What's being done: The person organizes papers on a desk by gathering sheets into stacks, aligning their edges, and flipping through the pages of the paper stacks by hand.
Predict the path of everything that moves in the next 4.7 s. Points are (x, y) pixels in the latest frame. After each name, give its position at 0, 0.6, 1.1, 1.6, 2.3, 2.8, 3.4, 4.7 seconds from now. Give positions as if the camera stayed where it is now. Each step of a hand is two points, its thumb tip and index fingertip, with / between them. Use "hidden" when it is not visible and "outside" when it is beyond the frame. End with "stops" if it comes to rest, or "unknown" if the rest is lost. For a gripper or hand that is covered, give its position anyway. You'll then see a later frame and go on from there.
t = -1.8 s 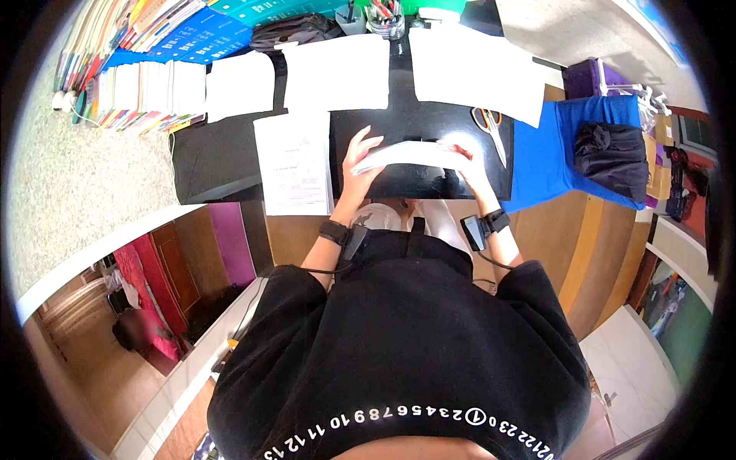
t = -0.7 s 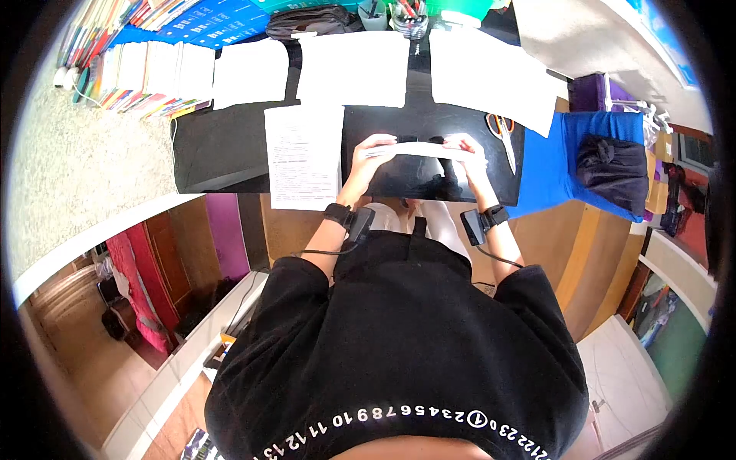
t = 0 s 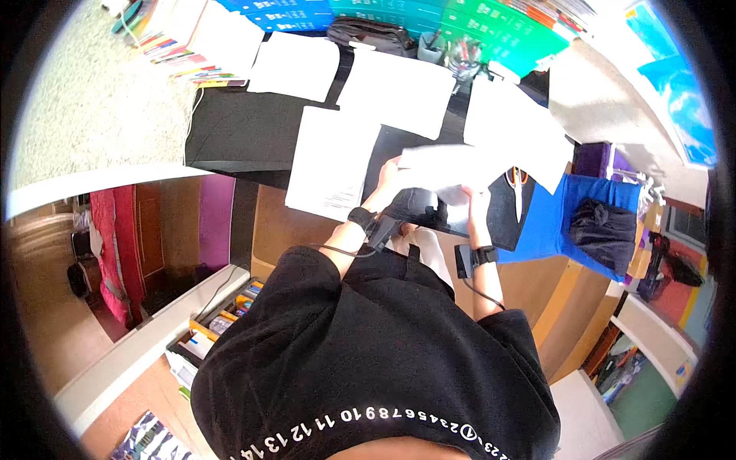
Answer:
thin stack of printed white papers: (444, 166) (334, 161) stops
left hand: (414, 167)/(417, 166) (305, 178)/(306, 166) (302, 175)/(304, 167) (299, 174)/(301, 167) (301, 170)/(295, 159) (304, 170)/(299, 161) (353, 163)/(349, 146) (465, 158)/(466, 148)
right hand: (465, 186)/(467, 181) (363, 166)/(361, 158) (356, 178)/(357, 170) (358, 179)/(358, 172) (355, 176)/(358, 170) (362, 182)/(362, 178) (532, 184)/(528, 182) (539, 152)/(544, 151)

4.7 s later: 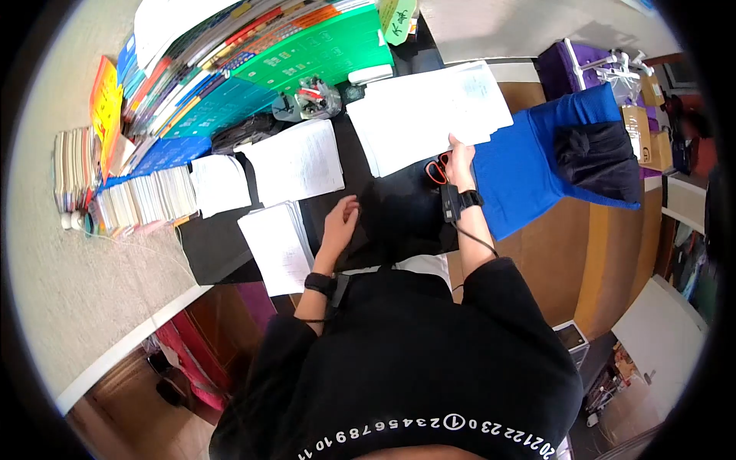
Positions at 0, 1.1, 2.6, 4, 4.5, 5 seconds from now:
thick stack of white papers: (430, 115) (367, 238) (368, 224) (358, 222) (366, 227) (361, 230)
left hand: (356, 210)/(354, 197) (332, 263)/(317, 235) (333, 241)/(312, 213) (334, 230)/(317, 209) (351, 229)/(342, 211) (340, 206)/(340, 195)
right hand: (451, 134)/(458, 127) (399, 244)/(400, 221) (390, 229)/(404, 193) (387, 215)/(401, 177) (380, 220)/(393, 198) (376, 206)/(378, 199)

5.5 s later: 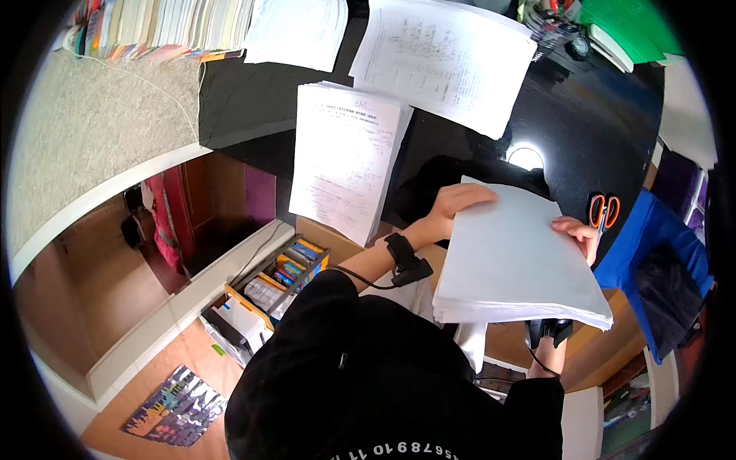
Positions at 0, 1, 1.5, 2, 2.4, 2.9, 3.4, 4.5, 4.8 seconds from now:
thick stack of white papers: (515, 255) (521, 245) (503, 212) (514, 262) (498, 359) (407, 322) (330, 194) (334, 166) (335, 167)
left hand: (489, 220)/(491, 201) (490, 192)/(485, 177) (434, 244)/(436, 225) (442, 298)/(458, 275) (408, 328)/(428, 268) (347, 290)/(377, 265) (294, 206)/(294, 183) (296, 166)/(286, 150) (312, 162)/(296, 131)
right hand: (565, 246)/(568, 233) (542, 220)/(542, 209) (525, 248)/(541, 237) (505, 278)/(523, 260) (518, 400)/(548, 366) (465, 366)/(504, 319) (372, 200)/(381, 178) (376, 197)/(404, 182) (348, 212)/(380, 186)

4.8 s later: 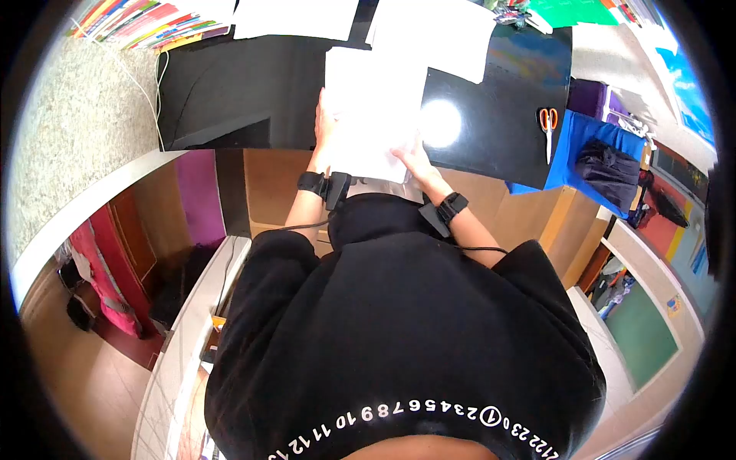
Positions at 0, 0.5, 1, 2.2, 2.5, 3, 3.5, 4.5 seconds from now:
thick stack of white papers: (373, 115) (373, 115) (377, 112) (370, 115) (374, 115) (383, 122) (386, 126) (370, 115)
left hand: (355, 111)/(324, 90) (351, 101)/(322, 83) (356, 68)/(331, 54) (400, 184)/(398, 158) (399, 184)/(397, 162) (397, 167)/(398, 156) (400, 171)/(404, 155) (398, 172)/(397, 168)
right hand: (393, 150)/(409, 127) (409, 138)/(423, 122) (420, 95)/(436, 88) (410, 167)/(412, 164) (408, 167)/(409, 165) stops

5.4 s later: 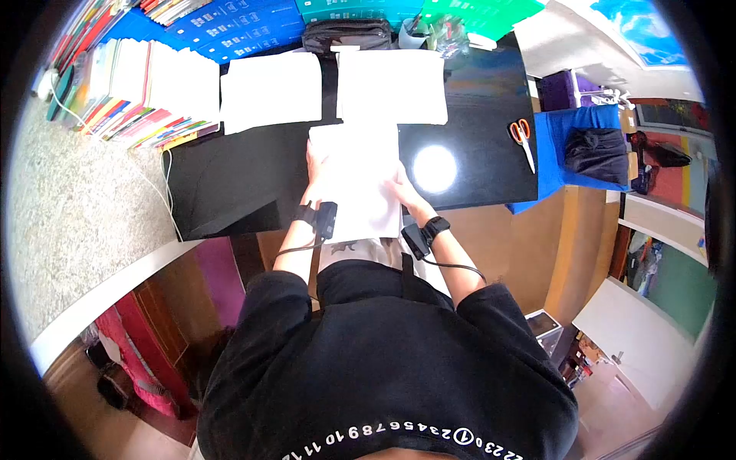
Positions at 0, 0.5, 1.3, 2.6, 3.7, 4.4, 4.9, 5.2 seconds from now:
stack of white papers with handwritten tables: (392, 86) (392, 86) (403, 86) (496, 149) (480, 133) (492, 146) (455, 116) (443, 149)
left hand: (336, 152)/(313, 138) (326, 170)/(308, 155) (426, 137)/(418, 138) (466, 163)/(459, 153) (460, 140)/(450, 140) (466, 145)/(464, 137) (443, 143)/(438, 145) (426, 180)/(421, 179)
right hand: (382, 180)/(392, 158) (447, 118)/(458, 114) (444, 106)/(440, 100) (512, 163)/(506, 148) (495, 135)/(491, 131) (493, 139)/(486, 132) (481, 141)/(475, 141) (473, 171)/(465, 171)

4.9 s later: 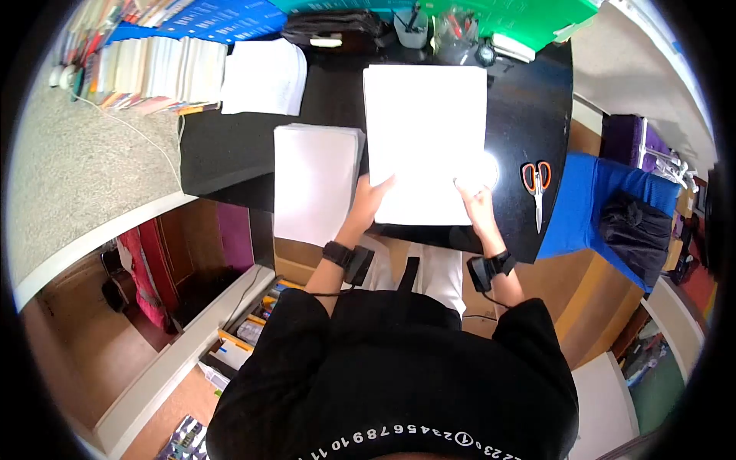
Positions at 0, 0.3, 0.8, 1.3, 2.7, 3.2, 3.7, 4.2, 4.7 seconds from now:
stack of white papers with handwritten tables: (424, 145) (380, 188) (241, 280) (218, 289) (307, 189) (291, 184) (294, 178) stops
left hand: (395, 177)/(397, 174) (346, 220)/(353, 212) (208, 227)/(212, 191) (192, 224)/(189, 207) (278, 141)/(277, 130) (282, 144)/(276, 131) (276, 143)/(268, 126) (276, 140)/(276, 124) (280, 136)/(270, 120)
right hand: (456, 183)/(453, 179) (420, 221)/(418, 215) (297, 305)/(302, 294) (276, 301)/(289, 279) (341, 216)/(348, 206) (352, 139)/(355, 128) (363, 134)/(363, 131) (356, 132)/(358, 127) (371, 160)/(376, 151)

